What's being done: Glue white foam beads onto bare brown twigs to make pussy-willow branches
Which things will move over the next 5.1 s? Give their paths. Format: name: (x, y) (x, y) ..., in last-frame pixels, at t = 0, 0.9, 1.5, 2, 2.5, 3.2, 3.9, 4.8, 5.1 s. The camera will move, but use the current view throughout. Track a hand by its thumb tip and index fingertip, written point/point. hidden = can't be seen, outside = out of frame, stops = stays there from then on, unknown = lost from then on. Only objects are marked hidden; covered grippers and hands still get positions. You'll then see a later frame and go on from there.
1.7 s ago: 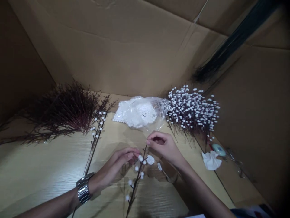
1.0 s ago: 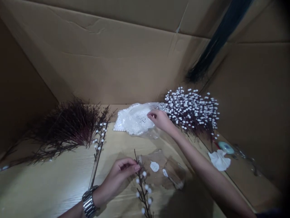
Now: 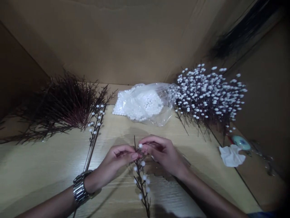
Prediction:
brown twig with white beads: (141, 178) (136, 178) (143, 179) (140, 180) (140, 185) (139, 180) (138, 177) (135, 182) (134, 183)
white foam bead: (140, 146) (138, 150) (141, 151) (139, 152) (140, 158) (134, 150) (133, 147) (132, 151) (132, 152)
white foam bead: hidden hidden hidden hidden hidden (140, 133) (141, 145) hidden hidden
left hand: (138, 154)/(139, 156) (137, 154)/(138, 158) (139, 154)/(139, 158) (139, 157)/(140, 160) (140, 161)/(141, 162) (139, 155)/(139, 158) (139, 152)/(140, 154) (138, 154)/(137, 161) (138, 155)/(139, 161)
right hand: (142, 148)/(139, 145) (143, 152)/(137, 147) (153, 113)/(149, 110) (143, 101)/(144, 98) (138, 147)/(135, 146) (143, 135)/(139, 136) (144, 147)/(139, 144) (143, 151)/(134, 150) (142, 151)/(134, 151)

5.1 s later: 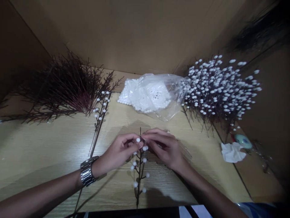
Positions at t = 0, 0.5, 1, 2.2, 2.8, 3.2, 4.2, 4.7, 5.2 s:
crumpled white tissue: (233, 152) (233, 152) (233, 152) (159, 176) (160, 181) (171, 180) (158, 178) (157, 173) (154, 167)
white foam bead: hidden hidden (143, 136) (146, 139) (146, 138) (146, 138) (147, 139) stops
right hand: (149, 140)/(141, 139) (148, 142)/(140, 139) (157, 137)/(150, 125) (158, 171)/(154, 165) (162, 177)/(162, 170) (170, 176)/(165, 167) (154, 173)/(151, 169) (151, 169)/(147, 161) (147, 164)/(146, 153)

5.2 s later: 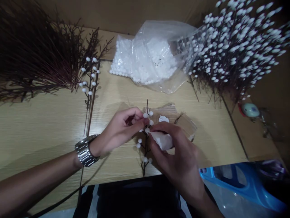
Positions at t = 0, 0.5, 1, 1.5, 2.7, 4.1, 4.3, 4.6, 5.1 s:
brown twig with white beads: (146, 140) (146, 141) (146, 141) (146, 142) (115, 108) outside outside hidden hidden
crumpled white tissue: (162, 140) (159, 140) (160, 140) (160, 142) (204, 151) hidden hidden (281, 141) (215, 142)
left hand: (149, 120)/(143, 126) (150, 120)/(143, 126) (149, 121)/(142, 127) (150, 120)/(142, 126) (112, 73)/(108, 83) outside outside (278, 117)/(264, 116) (218, 136)/(212, 137)
right hand: (152, 138)/(151, 127) (151, 139)/(148, 125) (151, 139)/(148, 127) (150, 142)/(149, 131) (198, 146)/(198, 142) unknown

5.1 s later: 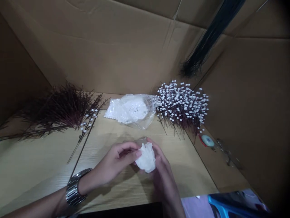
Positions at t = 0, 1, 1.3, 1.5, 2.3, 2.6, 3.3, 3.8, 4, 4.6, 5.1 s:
crumpled white tissue: (146, 157) (130, 173) (130, 171) (133, 171) (131, 178) (133, 181) (131, 171) (133, 172) (130, 171) (137, 167) (130, 157)
left hand: (142, 152)/(145, 154) (130, 166)/(132, 166) (131, 164)/(135, 161) (131, 164)/(135, 161) (128, 161)/(131, 160) (122, 168)/(134, 165) (125, 162)/(127, 162) (126, 176)/(128, 162) (127, 176)/(127, 164) (136, 163)/(137, 157) (129, 156)/(129, 152)
right hand: (155, 157)/(148, 142) (143, 172)/(135, 163) (141, 172)/(132, 161) (143, 170)/(135, 160) (142, 176)/(131, 169) (146, 174)/(131, 168) (142, 173)/(136, 158) (133, 167)/(139, 157) (130, 165)/(137, 154) (140, 164)/(147, 152) (137, 164)/(134, 154)

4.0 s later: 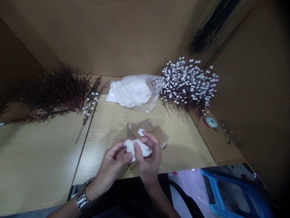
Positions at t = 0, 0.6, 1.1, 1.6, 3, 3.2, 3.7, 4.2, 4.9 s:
crumpled white tissue: (137, 148) (143, 145) (136, 136) (127, 147) (137, 173) (139, 177) (134, 170) (136, 172) (138, 161)
left hand: (134, 153)/(133, 142) (142, 141)/(143, 136) (135, 135)/(135, 132) (130, 142)/(131, 141) (127, 174)/(142, 170) (125, 174)/(140, 173) (133, 179)/(138, 159) (137, 175)/(141, 165) (137, 164)/(142, 157)
right hand: (137, 144)/(143, 133) (146, 143)/(153, 131) (143, 143)/(140, 133) (129, 158)/(124, 148) (142, 174)/(139, 159) (143, 175)/(135, 165) (139, 178)/(138, 186) (139, 175)/(140, 184) (143, 166)/(138, 170)

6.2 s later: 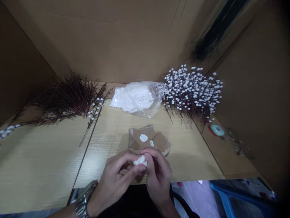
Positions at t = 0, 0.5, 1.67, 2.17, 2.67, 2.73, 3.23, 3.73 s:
crumpled white tissue: (141, 161) (143, 159) (224, 125) stops
right hand: (148, 156)/(142, 153) (153, 155)/(149, 152) (233, 117)/(233, 115) outside/(281, 125) (227, 136)/(218, 119) (210, 136)/(199, 119) (166, 143)/(166, 119) (169, 146)/(159, 121)

